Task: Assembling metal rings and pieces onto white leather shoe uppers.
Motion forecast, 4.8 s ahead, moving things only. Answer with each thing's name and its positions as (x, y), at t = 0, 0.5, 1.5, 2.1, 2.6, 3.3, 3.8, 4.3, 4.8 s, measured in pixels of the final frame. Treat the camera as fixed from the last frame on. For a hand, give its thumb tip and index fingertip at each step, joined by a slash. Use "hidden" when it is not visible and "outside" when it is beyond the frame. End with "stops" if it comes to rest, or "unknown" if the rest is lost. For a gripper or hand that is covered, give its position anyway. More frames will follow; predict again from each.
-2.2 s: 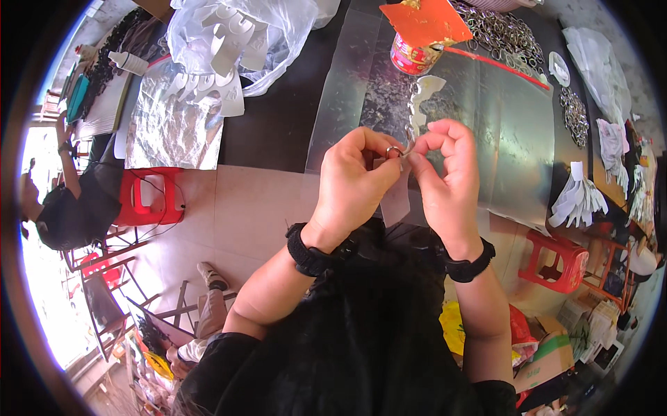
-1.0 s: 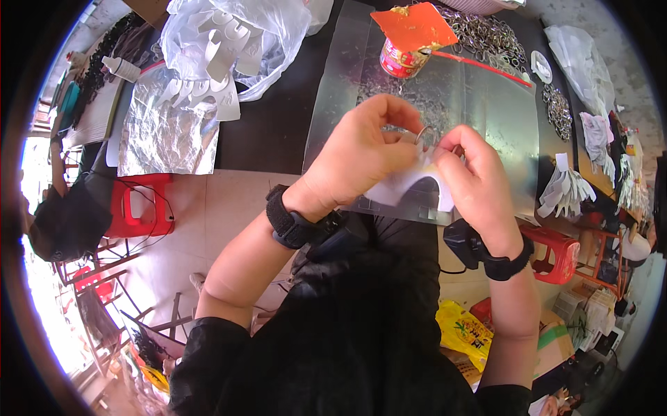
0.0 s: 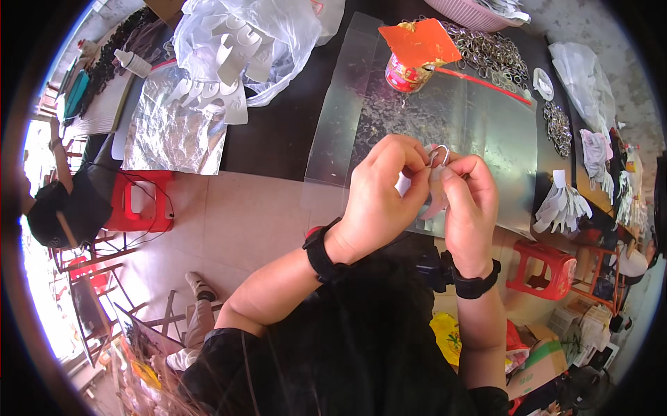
white leather shoe upper with metal rings: (435, 187) (440, 182) (437, 181) (446, 184) (445, 191) (440, 203) (438, 197) (439, 192) (418, 160)
left hand: (421, 169)/(417, 163) (429, 154)/(425, 142) (424, 157)/(425, 152) (431, 165)/(435, 156) (435, 166)/(432, 162) (428, 175)/(420, 170) (420, 179)/(394, 154) (409, 170)/(397, 152) (392, 143)/(395, 133)
right hand: (445, 170)/(445, 173) (458, 167)/(460, 170) (448, 178)/(457, 182) (459, 183)/(466, 184) (462, 187)/(466, 186) (454, 191)/(458, 190) (454, 192)/(464, 193) (453, 179)/(456, 177) (419, 152)/(425, 143)

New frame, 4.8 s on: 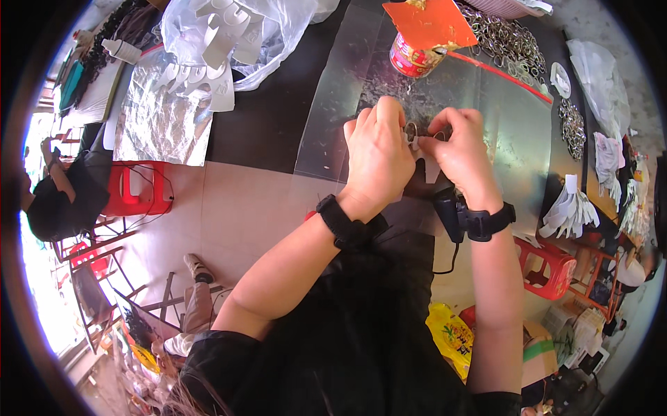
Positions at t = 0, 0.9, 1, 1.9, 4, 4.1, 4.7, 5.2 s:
white leather shoe upper with metal rings: (422, 152) (419, 151) (419, 150) (417, 151) (419, 148) (419, 147) (413, 147) (409, 148)
left hand: (394, 133)/(398, 122) (395, 136)/(397, 123) (396, 136)/(397, 123) (395, 145)/(409, 127) (391, 166)/(402, 155) (390, 166)/(400, 156) (381, 166)/(388, 157) (367, 165)/(388, 150)
right hand: (423, 143)/(431, 134) (428, 142)/(418, 125) (428, 144)/(415, 130) (428, 144)/(412, 136) (428, 165)/(422, 156) (428, 165)/(422, 157) (426, 167)/(420, 162) (428, 169)/(419, 163)

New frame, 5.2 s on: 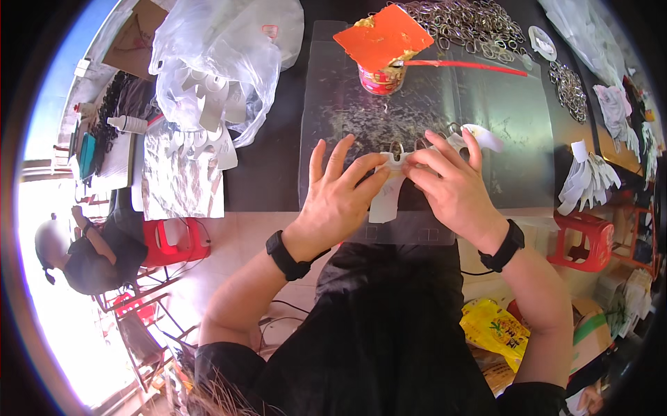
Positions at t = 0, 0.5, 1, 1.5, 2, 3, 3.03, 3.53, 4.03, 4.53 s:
white leather shoe upper with metal rings: (402, 162) (402, 162) (402, 162) (402, 162) (404, 163) (419, 158) (420, 158) (432, 153) (415, 164) (418, 162)
left hand: (367, 187)/(383, 170) (371, 192)/(388, 170) (371, 192)/(388, 173) (371, 192)/(389, 173) (373, 193)/(392, 172) (386, 208)/(391, 164) (386, 208)/(391, 163) (390, 213)/(396, 168) stops
right hand: (425, 178)/(415, 174) (425, 181)/(413, 172) (425, 182)/(415, 171) (429, 182)/(415, 170) (430, 184)/(414, 170) (435, 186)/(412, 168) (435, 185)/(411, 168) (425, 197)/(416, 174) (424, 187)/(410, 149) (424, 159)/(420, 130)

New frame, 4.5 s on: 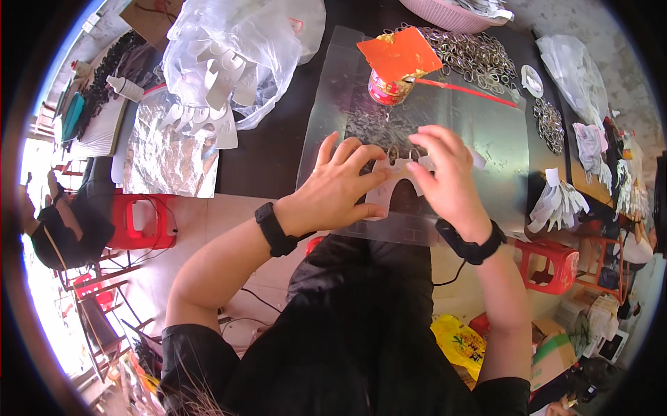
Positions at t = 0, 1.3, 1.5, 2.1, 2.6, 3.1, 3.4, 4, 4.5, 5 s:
white leather shoe upper with metal rings: (409, 170) (392, 182) (388, 187) (388, 181) (388, 175) (387, 171) (387, 182) (392, 175) (393, 177) (399, 195)
left hand: (376, 213)/(386, 175) (387, 207)/(390, 181) (387, 193)/(389, 183) (398, 199)/(393, 195) (390, 201)/(361, 183) (394, 202)/(387, 184) (389, 206)/(381, 187) (398, 202)/(392, 185) (401, 205)/(396, 188) (401, 212)/(395, 193)
right hand: (414, 167)/(415, 141) (413, 190)/(423, 149) (421, 190)/(438, 150) (416, 195)/(421, 155) (411, 194)/(416, 155) (415, 199)/(412, 176) (415, 201)/(419, 162) (415, 196)/(425, 157) (417, 197)/(421, 158) (417, 208)/(410, 197)

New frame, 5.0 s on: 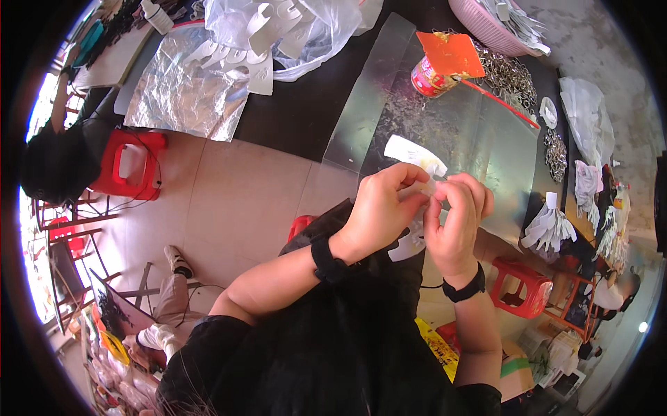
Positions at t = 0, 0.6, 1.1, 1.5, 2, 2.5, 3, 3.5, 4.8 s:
right hand: (437, 196)/(440, 181) (437, 197)/(452, 170) (441, 195)/(441, 173) (442, 196)/(442, 167) (441, 197)/(440, 174) (436, 199)/(450, 197) (437, 191)/(476, 157) (433, 196)/(459, 171) (440, 197)/(445, 162)

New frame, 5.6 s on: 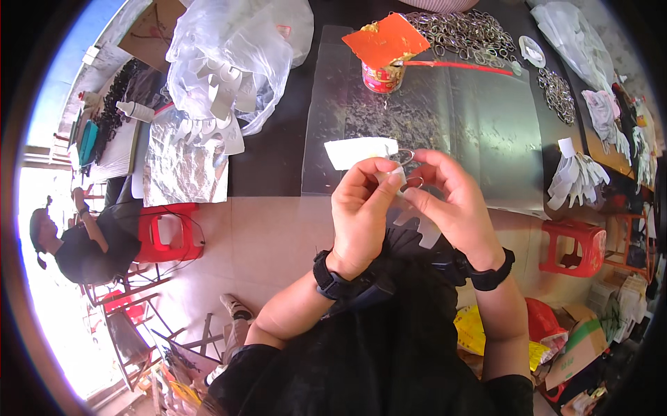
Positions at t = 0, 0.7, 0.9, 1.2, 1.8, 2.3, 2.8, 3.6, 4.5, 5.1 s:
white leather shoe upper with metal rings: (390, 172) (402, 186) (399, 198) (403, 205) (397, 180) (395, 177) (375, 174) (378, 177) (365, 191) (368, 174)
left hand: (394, 175)/(393, 164) (353, 172)/(321, 129) (384, 182)/(381, 171) (390, 188)/(385, 187) (320, 151)/(373, 155) (388, 184)/(387, 180) (384, 177)/(395, 176) (384, 185)/(384, 167) (374, 218)/(382, 173) (382, 190)/(380, 172)
right hand: (405, 195)/(409, 156) (420, 184)/(416, 175) (409, 195)/(405, 184) (398, 203)/(406, 199) (407, 195)/(406, 189) (422, 178)/(410, 147) (403, 197)/(398, 162) (425, 162)/(423, 131) (405, 195)/(402, 154) (421, 186)/(419, 152)

